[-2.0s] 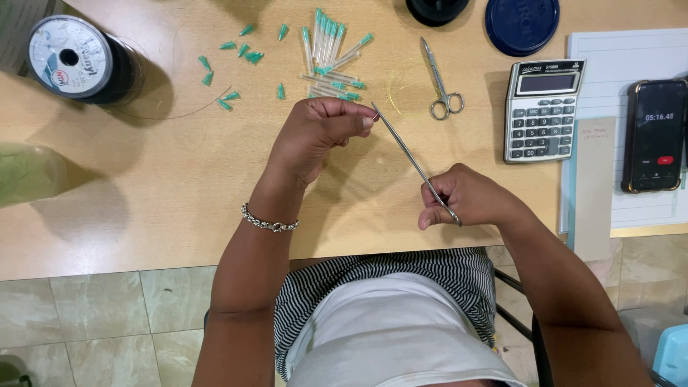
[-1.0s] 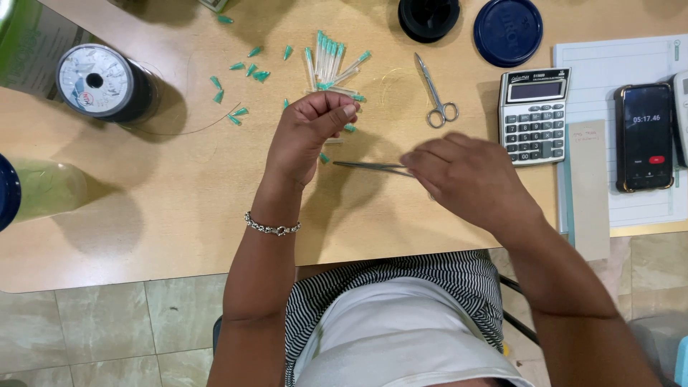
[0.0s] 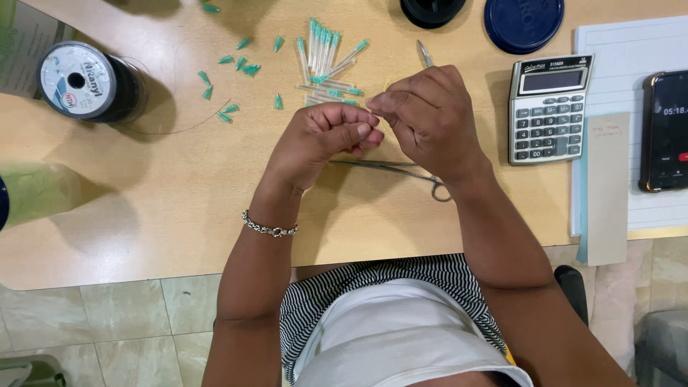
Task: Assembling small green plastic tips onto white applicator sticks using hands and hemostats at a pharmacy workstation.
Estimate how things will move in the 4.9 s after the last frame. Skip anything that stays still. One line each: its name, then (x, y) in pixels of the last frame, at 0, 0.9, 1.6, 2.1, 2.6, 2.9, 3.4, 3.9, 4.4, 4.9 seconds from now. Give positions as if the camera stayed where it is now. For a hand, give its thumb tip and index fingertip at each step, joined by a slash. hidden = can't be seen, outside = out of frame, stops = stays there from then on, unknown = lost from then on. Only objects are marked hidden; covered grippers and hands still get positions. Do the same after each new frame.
thin yellow nylon line: (372, 109) (367, 118) (379, 127) (379, 121) (384, 118) (371, 97) (373, 103) (377, 133) (373, 117) (366, 111)
left hand: (367, 127)/(373, 121) (360, 119)/(361, 98) (373, 144)/(382, 121) (371, 144)/(379, 120) (375, 142)/(382, 116) (352, 111)/(356, 86) (362, 123)/(366, 103) (371, 148)/(363, 114) (371, 122)/(369, 110) (361, 117)/(357, 118)
right hand: (377, 99)/(373, 106) (365, 122)/(369, 127) (379, 104)/(378, 109) (382, 100)/(380, 106) (384, 98)/(383, 101) (373, 113)/(368, 111) (389, 93)/(385, 90) (371, 143)/(366, 121) (376, 110)/(378, 107) (347, 145)/(355, 87)

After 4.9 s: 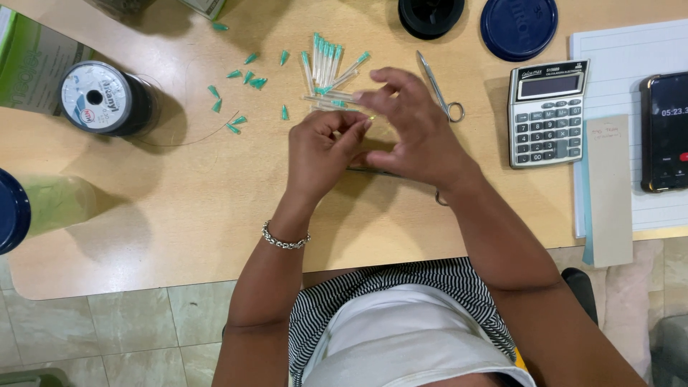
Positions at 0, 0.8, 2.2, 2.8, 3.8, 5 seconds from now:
thin yellow nylon line: (369, 119) (362, 128) (364, 129) (361, 132) (362, 117) (365, 135)
left hand: (363, 125)/(360, 127) (367, 130)/(362, 127) (352, 136)/(356, 127) (355, 137)/(356, 127) (347, 118)/(359, 113) (359, 142)/(357, 141)
right hand: (351, 153)/(358, 97) (364, 130)/(360, 127) (375, 119)/(376, 128) (371, 122)/(370, 130) (368, 126)/(368, 97) (365, 142)/(363, 130)

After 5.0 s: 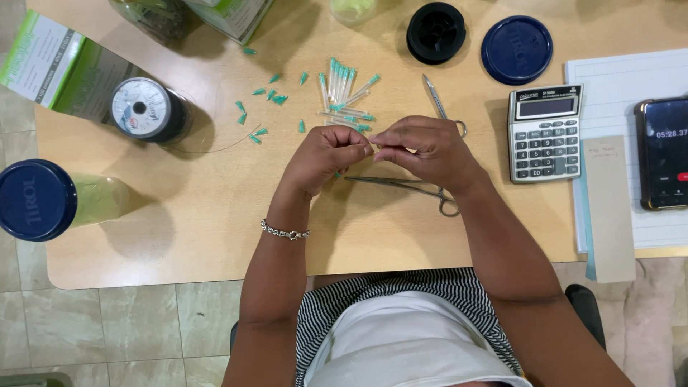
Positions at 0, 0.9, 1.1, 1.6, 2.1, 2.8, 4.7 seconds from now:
thin yellow nylon line: (374, 146) (374, 142) (374, 141) (375, 133) (375, 134) (372, 129) hidden
left hand: (369, 152)/(367, 152) (371, 148)/(369, 147) (373, 145)/(371, 143) (371, 135)/(379, 136) (372, 139)/(375, 132) (376, 141)/(368, 119) (326, 103)/(331, 101)
right hand: (374, 152)/(373, 141) (375, 144)/(377, 141) (375, 143)/(377, 140) (378, 136)/(380, 134) (376, 131)/(378, 128) (376, 133)/(373, 127) outside

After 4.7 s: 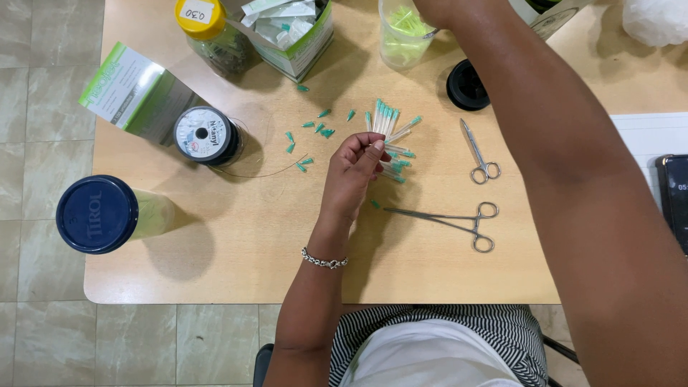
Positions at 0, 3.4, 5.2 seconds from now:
left hand: (381, 142)/(383, 140) (385, 147)/(389, 145) (352, 133)/(356, 128)
right hand: (384, 35)/(384, 16) (402, 54)/(398, 32) (397, 51)/(407, 50)

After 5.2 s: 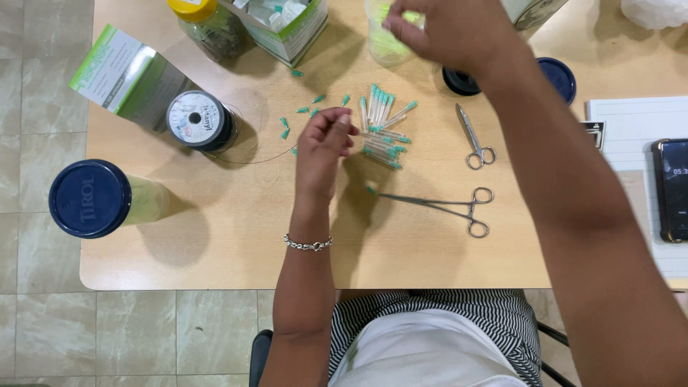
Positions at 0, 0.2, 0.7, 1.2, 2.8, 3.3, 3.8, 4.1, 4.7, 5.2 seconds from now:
black plastic spool: (459, 81) (459, 81) (459, 81) (462, 63) (469, 110) (511, 84) (484, 93) (481, 91) (495, 85) (490, 93)
thin yellow nylon line: hidden hidden hidden hidden hidden hidden hidden hidden (453, 125) (447, 142)
left hand: (345, 118)/(350, 114) (329, 113)/(332, 108) (387, 129)/(381, 115) (398, 130)/(389, 110) (259, 152)/(270, 159) unknown
right hand: (391, 35)/(401, 34) (404, 107)/(405, 102) (462, 151)/(464, 143) (440, 93)/(466, 32) (473, 116)/(476, 115) (508, 96)/(508, 100) (472, 110)/(487, 107) (468, 108)/(484, 103) (485, 99)/(510, 87) (476, 154)/(493, 139)

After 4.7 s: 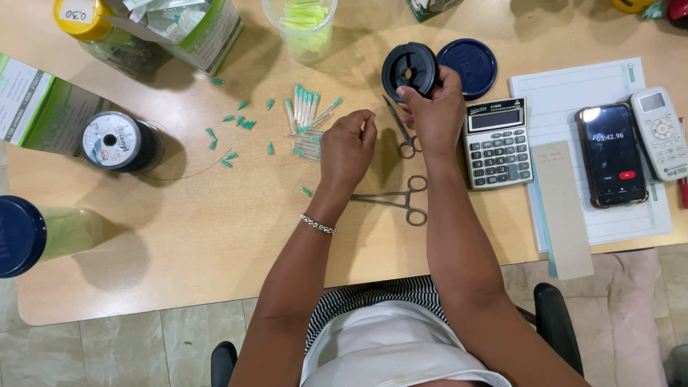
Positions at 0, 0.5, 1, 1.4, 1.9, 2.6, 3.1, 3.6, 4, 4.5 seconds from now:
small steel scissors: (403, 131) (401, 126) (411, 142) (406, 141) (414, 124) hidden hidden (402, 135) stops
thin yellow nylon line: (376, 116) (373, 134) (371, 138) (371, 138) (361, 179) (373, 110) (362, 123) (338, 147) (322, 163) (319, 164)
left hand: (371, 121)/(373, 120) (368, 119)/(369, 116) (365, 118)/(366, 115) (365, 119)/(366, 116) (359, 110)/(365, 106) (372, 119)/(370, 109) (356, 121)/(358, 120) (307, 161)/(305, 163) (305, 188)/(304, 188) (312, 171)/(310, 159)
right hand: (401, 87)/(427, 73) (405, 142)/(421, 126) (424, 165)/(429, 157) (401, 135)/(406, 163) (424, 154)/(431, 140) (379, 108)/(379, 107) (363, 120)/(367, 121) (385, 103)/(380, 103) (325, 169)/(324, 164) (328, 166)/(329, 167)

